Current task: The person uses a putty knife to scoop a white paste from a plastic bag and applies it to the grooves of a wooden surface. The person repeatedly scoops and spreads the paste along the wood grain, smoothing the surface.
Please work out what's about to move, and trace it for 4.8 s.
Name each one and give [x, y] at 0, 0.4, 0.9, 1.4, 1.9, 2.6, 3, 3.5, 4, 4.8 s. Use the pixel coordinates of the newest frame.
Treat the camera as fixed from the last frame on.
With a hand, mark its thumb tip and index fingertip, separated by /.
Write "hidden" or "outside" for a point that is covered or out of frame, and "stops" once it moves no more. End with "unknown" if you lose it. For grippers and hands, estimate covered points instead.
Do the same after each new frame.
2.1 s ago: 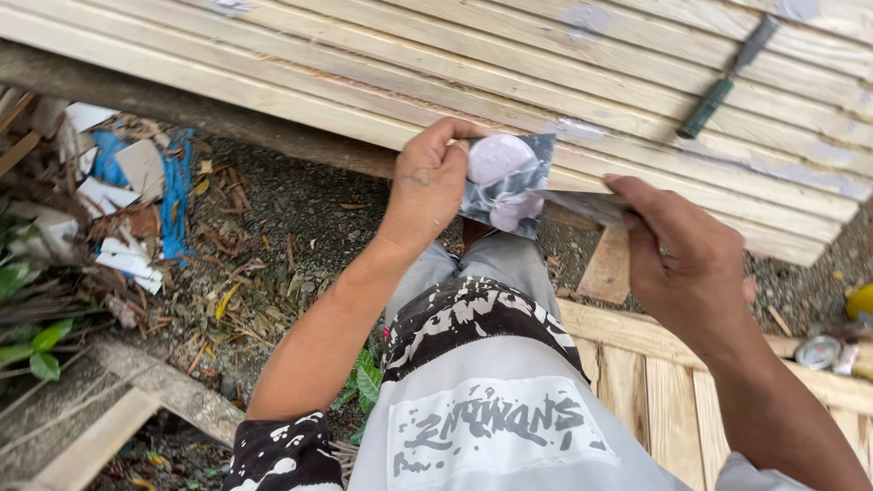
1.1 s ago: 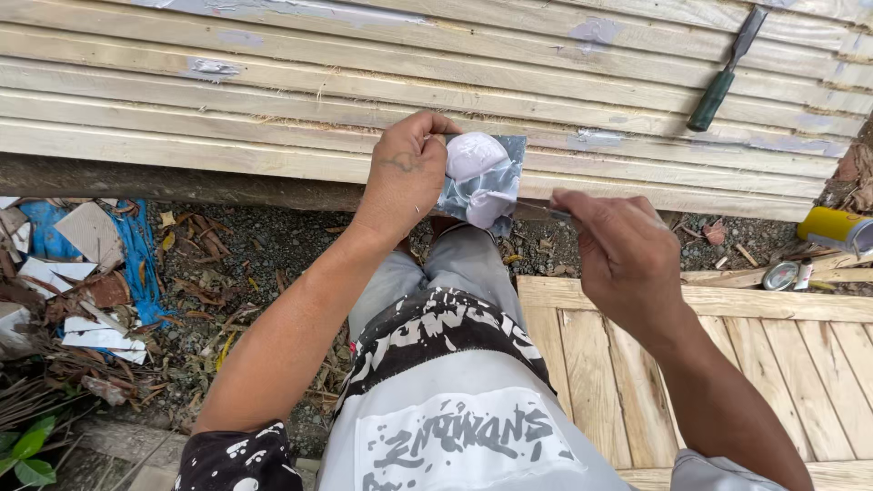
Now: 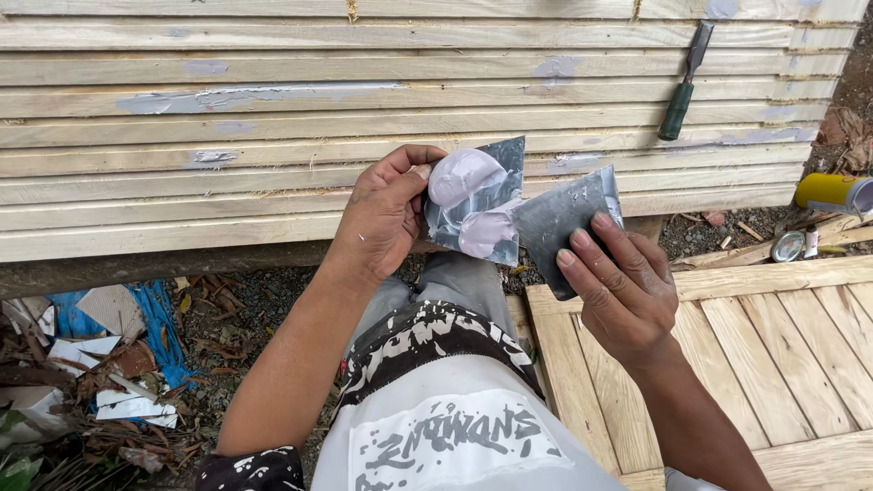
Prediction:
metal plate with lilac-white putty: [476, 199] [471, 194] [460, 195] [446, 173] [443, 168] [444, 176] [444, 178] [450, 176] [439, 188] [356, 135]
flat metal putty scraper: [570, 226] [609, 235] [586, 209] [558, 248] [515, 240] [520, 234] [530, 224] [524, 214] [506, 213] [429, 43]
left hand: [428, 168]/[441, 156] [422, 148]/[447, 149] [418, 148]/[441, 150] [395, 138]/[420, 140] [394, 148]/[415, 143] [396, 150]/[417, 145] [396, 152]/[419, 146] [402, 150]/[424, 147] [394, 170]/[412, 164] [309, 142]/[318, 128]
right hand: [590, 260]/[562, 254] [633, 240]/[648, 200] [609, 209]/[609, 171] [577, 260]/[599, 247] [526, 242]/[544, 224] [534, 227]/[552, 208] [570, 246]/[546, 236] [555, 239]/[532, 230] [526, 210]/[516, 195] [456, 52]/[445, 44]

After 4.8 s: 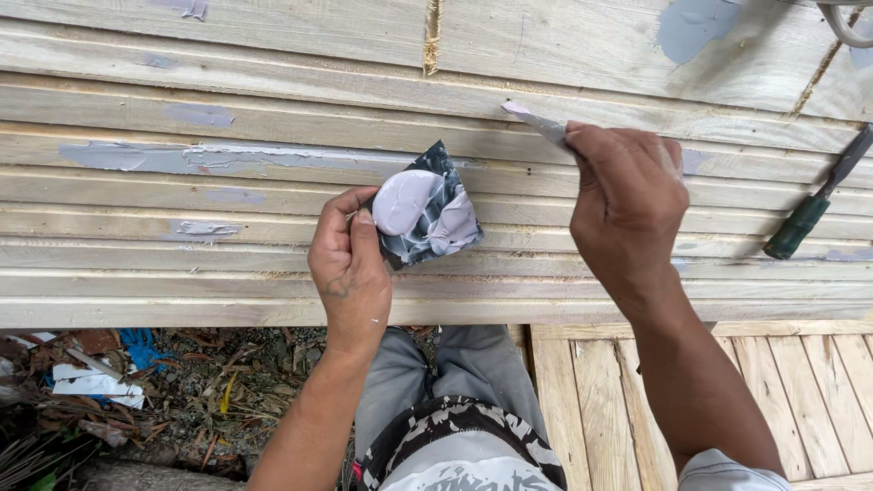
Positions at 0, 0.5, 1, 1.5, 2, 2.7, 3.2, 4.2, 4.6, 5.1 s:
metal plate with lilac-white putty: [424, 209] [411, 197] [411, 199] [416, 205] [403, 224] [577, 268] [644, 203] [616, 196] [612, 202] [630, 198]
flat metal putty scraper: [548, 130] [549, 117] [565, 133] [570, 178] [660, 188] [815, 270] outside [863, 186] outside outside
striped coffee mug: [848, 11] [848, 11] [848, 11] [848, 11] [848, 11] [848, 11] [848, 11] outside outside outside
left hand: [365, 211]/[378, 194] [346, 202]/[358, 185] [347, 201]/[358, 185] [354, 202]/[363, 184] [339, 218]/[350, 199] [537, 245]/[546, 230] [624, 186]/[633, 170] [601, 167]/[606, 152] [600, 172]/[604, 155] [614, 170]/[619, 155]
right hand: [580, 148]/[573, 141] [559, 142]/[537, 125] [589, 142]/[576, 140] [589, 197]/[579, 184] [692, 199]/[692, 178] [846, 266]/[848, 244] outside outside/[861, 180] outside outside

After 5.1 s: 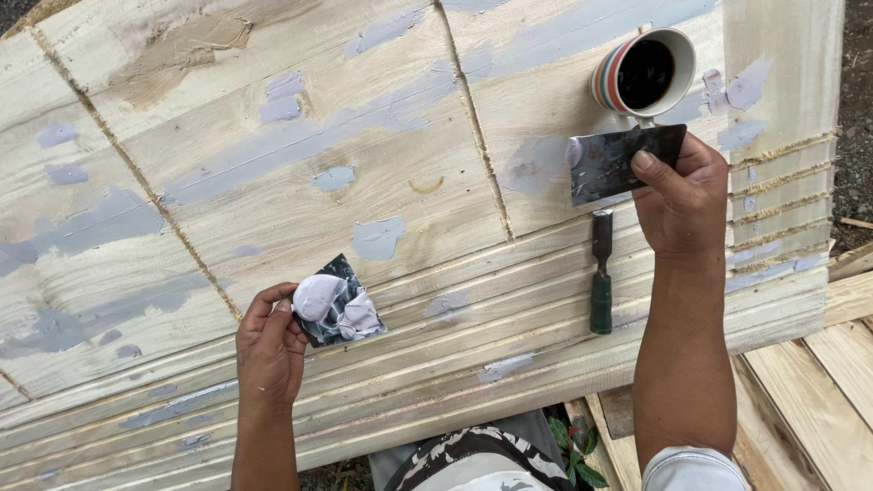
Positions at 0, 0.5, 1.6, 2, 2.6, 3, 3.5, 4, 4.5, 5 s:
metal plate with lilac-white putty: [337, 303] [333, 313] [318, 314] [317, 314] [311, 313] [310, 308] [315, 304] [314, 299] [307, 309] [308, 297]
flat metal putty scraper: [625, 164] [604, 174] [453, 171] [457, 172] [487, 162] [479, 167] [470, 180] [498, 181] [483, 184] [461, 186]
striped coffee mug: [644, 74] [597, 87] [522, 30] stops
left hand: [288, 301]/[294, 288] [285, 312]/[292, 299] [271, 321]/[274, 307] [274, 315]/[276, 301] [263, 317]/[265, 304] [263, 310]/[266, 297] [268, 299]/[271, 287] [268, 296]/[271, 284] [260, 305]/[262, 294] [263, 295]/[267, 286]
right hand: [641, 161]/[642, 140] [617, 170]/[612, 143] [462, 188]/[440, 183] [463, 176]/[443, 176] [495, 172]/[478, 171] [475, 187]/[464, 169] [469, 206]/[458, 176] [494, 207]/[486, 178] [490, 201]/[470, 189] [467, 204]/[449, 196]

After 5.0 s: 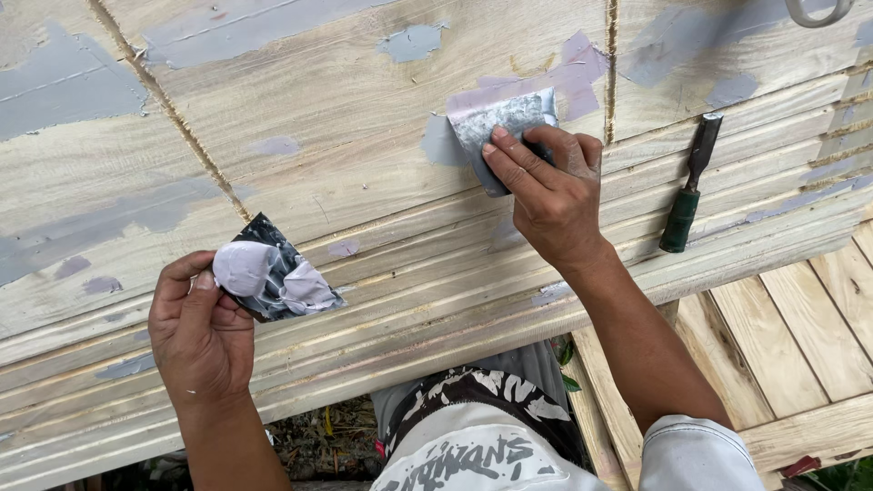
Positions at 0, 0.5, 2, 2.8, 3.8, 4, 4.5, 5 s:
metal plate with lilac-white putty: [274, 273] [281, 273] [251, 248] [215, 248] [197, 255] [201, 263] [256, 271] [288, 277]
flat metal putty scraper: [503, 136] [520, 182] [338, 118] [304, 140] [297, 150] [379, 178] [406, 121] [442, 120]
left hand: [205, 277]/[209, 263] [211, 277]/[214, 260] [190, 256]/[203, 237] [149, 265]/[159, 247] [127, 278]/[130, 257] [130, 282]/[133, 264] [182, 285]/[188, 266] [214, 289]/[221, 266]
right hand: [507, 162]/[486, 150] [540, 205]/[515, 189] [354, 133]/[325, 125] [316, 160]/[289, 152] [308, 167]/[276, 155] [402, 196]/[368, 183] [407, 147]/[391, 125] [437, 141]/[425, 109]

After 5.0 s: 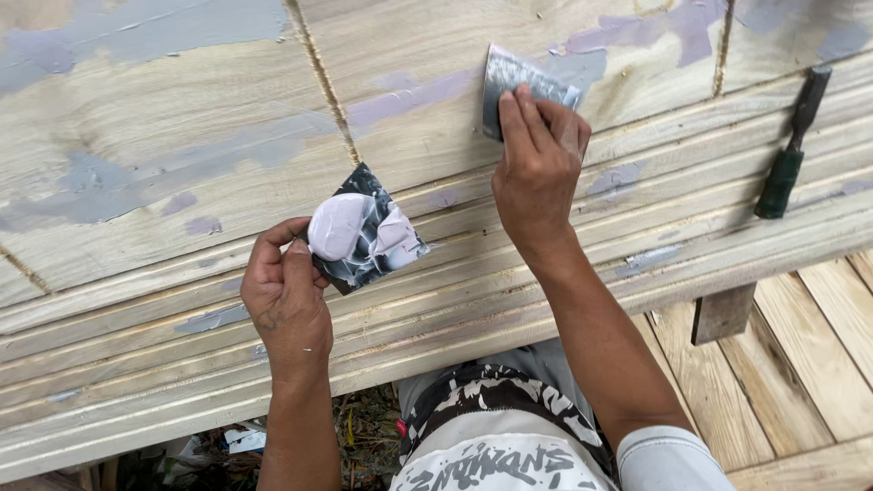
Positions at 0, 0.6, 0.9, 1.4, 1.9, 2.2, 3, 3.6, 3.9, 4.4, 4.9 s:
metal plate with lilac-white putty: [366, 233] [344, 265] [323, 312] [334, 316] [415, 315] [416, 315] [378, 303] [324, 311] [317, 307] stops
flat metal putty scraper: [527, 93] [446, 300] [387, 352] [421, 362] [504, 364] [498, 347] [464, 318] [363, 163] [379, 155] [391, 160] [408, 161]
left hand: [300, 236]/[308, 216] [289, 275]/[306, 261] [267, 308]/[285, 292] [287, 328]/[298, 308] [372, 330]/[380, 314] [371, 320]/[385, 305] [336, 308]/[349, 293] [281, 327]/[290, 309] [273, 324]/[282, 306] stops
right hand: [518, 113]/[513, 82] [486, 314]/[442, 311] [423, 358]/[375, 361] [433, 359]/[421, 351] [536, 378]/[525, 372] [508, 349]/[505, 329] [474, 315]/[464, 308] [384, 171]/[350, 167] [397, 174]/[367, 166] [411, 176]/[380, 167] [415, 180]/[389, 169]

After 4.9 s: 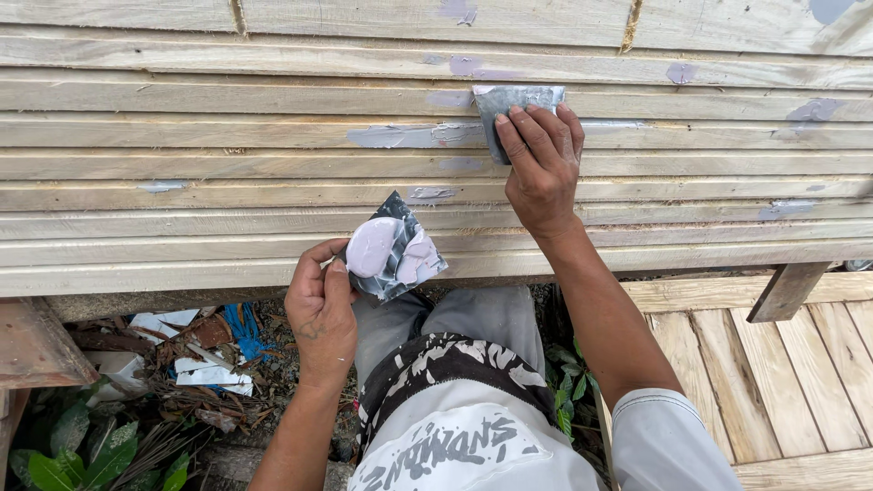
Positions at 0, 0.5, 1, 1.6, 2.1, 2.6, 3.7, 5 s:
metal plate with lilac-white putty: [393, 250] [392, 248] [400, 247] [415, 247] [425, 239] [436, 241] [449, 225] [438, 213]
flat metal putty scraper: [517, 117] [503, 112] [556, 138] [558, 131] [542, 123] [596, 139] [607, 152] [689, 79]
left hand: [338, 261]/[347, 244] [338, 260]/[347, 242] [345, 258]/[352, 241] [360, 254]/[369, 236] [370, 252]/[377, 232] [383, 246]/[392, 230] [396, 227]/[403, 209] [384, 225]/[391, 208]
right hand: [515, 140]/[496, 120] [498, 136]/[480, 115] [550, 164]/[537, 143] [548, 150]/[537, 129] [529, 153]/[520, 131] [587, 157]/[577, 135] [599, 164]/[595, 145] [706, 85]/[707, 91]

